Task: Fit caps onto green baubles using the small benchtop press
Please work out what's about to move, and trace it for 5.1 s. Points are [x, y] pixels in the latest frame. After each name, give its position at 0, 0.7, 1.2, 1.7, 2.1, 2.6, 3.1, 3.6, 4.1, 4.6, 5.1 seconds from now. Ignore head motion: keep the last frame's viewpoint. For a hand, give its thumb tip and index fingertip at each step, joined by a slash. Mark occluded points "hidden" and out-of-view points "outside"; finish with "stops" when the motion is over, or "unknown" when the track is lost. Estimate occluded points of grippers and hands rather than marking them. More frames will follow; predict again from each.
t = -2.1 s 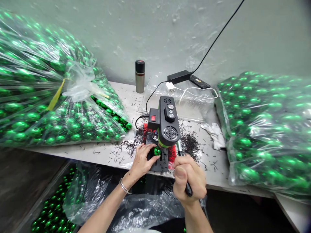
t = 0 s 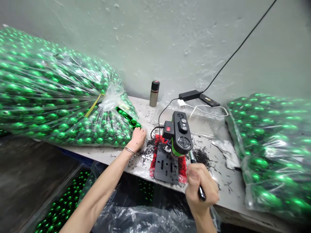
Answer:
press lever with black grip: [198, 184] [200, 184] [198, 187] [189, 188] [186, 184] [203, 182] [201, 185] [201, 186] [198, 188] [189, 187] [206, 182]
shiny green bauble: hidden [162, 160] [168, 162] [169, 162] [168, 162] [147, 187] hidden hidden hidden hidden hidden
shiny green bauble: hidden hidden hidden hidden hidden hidden [146, 140] [163, 160] [168, 163] [169, 163] [165, 167]
left hand: [143, 133]/[146, 136] [165, 161]/[163, 157] [170, 165]/[169, 158] [171, 165]/[168, 158] [171, 165]/[169, 157] [149, 156]/[149, 147] [149, 143]/[149, 135] [164, 163]/[164, 155] [170, 166]/[169, 158] [170, 166]/[169, 159] [165, 170]/[165, 162]
right hand: [191, 170]/[189, 183] [190, 170]/[188, 182] [189, 173]/[187, 183] [185, 184]/[178, 186] [184, 181]/[179, 186] [194, 165]/[193, 181] [192, 169]/[191, 184] [191, 171]/[189, 183] [190, 175]/[186, 184] [186, 185]/[179, 186] [196, 167]/[193, 182]

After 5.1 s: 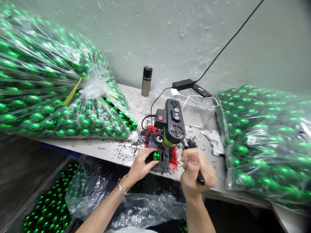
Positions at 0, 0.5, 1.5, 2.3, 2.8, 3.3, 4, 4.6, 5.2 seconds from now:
press lever with black grip: [196, 170] [190, 174] [192, 173] [192, 173] [191, 175] [193, 173] [197, 169] [189, 174] [191, 175]
shiny green bauble: hidden hidden [136, 133] [136, 133] [136, 133] [136, 133] [136, 133] [137, 131] [153, 151]
left hand: [157, 159]/[157, 151] [136, 135]/[138, 133] [158, 153]/[157, 145] [155, 149]/[154, 145] [160, 155]/[159, 148] [160, 155]/[160, 147] [158, 160]/[157, 151] [138, 134]/[137, 129] [155, 151]/[154, 147]

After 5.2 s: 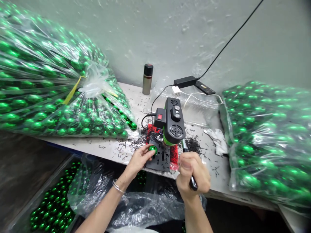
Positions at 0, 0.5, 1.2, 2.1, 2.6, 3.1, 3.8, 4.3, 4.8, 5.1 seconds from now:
press lever with black grip: [190, 175] [189, 176] hidden [191, 175] [188, 175] [192, 174] [191, 175] [180, 175] stops
shiny green bauble: [153, 150] [160, 151] [161, 152] [150, 178] hidden hidden hidden hidden hidden hidden
shiny green bauble: hidden hidden hidden [132, 127] [136, 123] [153, 149] [158, 150] stops
left hand: [155, 151]/[154, 146] [160, 153]/[159, 146] [161, 155]/[160, 147] [149, 162]/[146, 147] [138, 126]/[137, 120] [155, 149]/[150, 144] [159, 153]/[158, 146] [162, 154]/[160, 147] stops

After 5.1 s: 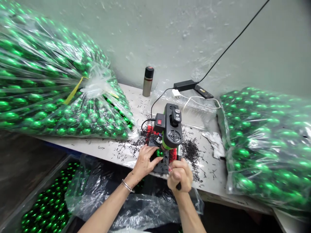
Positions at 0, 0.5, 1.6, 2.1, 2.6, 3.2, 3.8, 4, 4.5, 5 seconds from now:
press lever with black grip: [178, 177] [187, 176] [193, 175] [189, 178] [178, 177] [195, 172] [185, 177] stops
shiny green bauble: [160, 153] [137, 190] hidden hidden hidden hidden hidden hidden hidden hidden
shiny green bauble: hidden hidden [156, 149] [159, 152] [160, 152] [155, 158] hidden hidden hidden hidden
shiny green bauble: hidden hidden hidden hidden hidden hidden hidden hidden [139, 141] [148, 147]
left hand: [161, 155]/[160, 148] [139, 155]/[140, 144] [157, 151]/[156, 145] [160, 155]/[160, 149] [160, 156]/[160, 149] [156, 164]/[155, 154] [133, 121]/[136, 123] [134, 122]/[136, 121] [138, 139]/[140, 134] [147, 146]/[148, 146]
right hand: [177, 171]/[170, 174] [181, 161]/[178, 174] [186, 161]/[181, 174] [183, 165]/[177, 174] [175, 175]/[168, 174] [186, 158]/[182, 171] [180, 163]/[176, 175] stops

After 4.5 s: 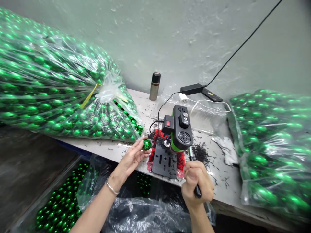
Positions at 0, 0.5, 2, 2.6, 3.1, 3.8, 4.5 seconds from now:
press lever with black grip: [195, 183] [195, 184] hidden [205, 180] [198, 181] [196, 182] [196, 184]
shiny green bauble: [147, 144] [155, 151] [167, 158] [166, 158] hidden hidden hidden
shiny green bauble: hidden hidden hidden hidden hidden [147, 134] [161, 154]
left hand: [146, 143]/[148, 138] [155, 150]/[155, 150] [169, 161]/[168, 152] [168, 164]/[166, 154] [140, 132]/[144, 130] [148, 132]/[148, 130] [164, 158]/[162, 150]

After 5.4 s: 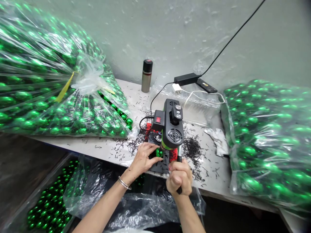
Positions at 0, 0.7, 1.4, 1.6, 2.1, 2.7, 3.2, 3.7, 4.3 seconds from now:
press lever with black grip: [179, 180] [195, 178] [188, 181] [188, 181] [188, 182] [182, 181] [173, 176] [193, 182] [188, 181]
shiny green bauble: hidden hidden hidden [133, 120] [153, 146] [159, 153] [159, 153] [151, 173] hidden
left hand: [162, 157]/[160, 148] [160, 159]/[158, 149] [137, 120]/[135, 120] [133, 122]/[134, 118] [157, 148]/[155, 142] [161, 156]/[160, 148] [161, 156]/[160, 148] [154, 178]/[151, 160] [137, 128]/[137, 123]
right hand: [175, 176]/[168, 176] [187, 163]/[180, 175] [181, 165]/[177, 179] [181, 166]/[177, 179] [181, 167]/[176, 177] [177, 174]/[171, 177] [170, 174]/[165, 175] [186, 163]/[182, 178] [182, 165]/[177, 181]

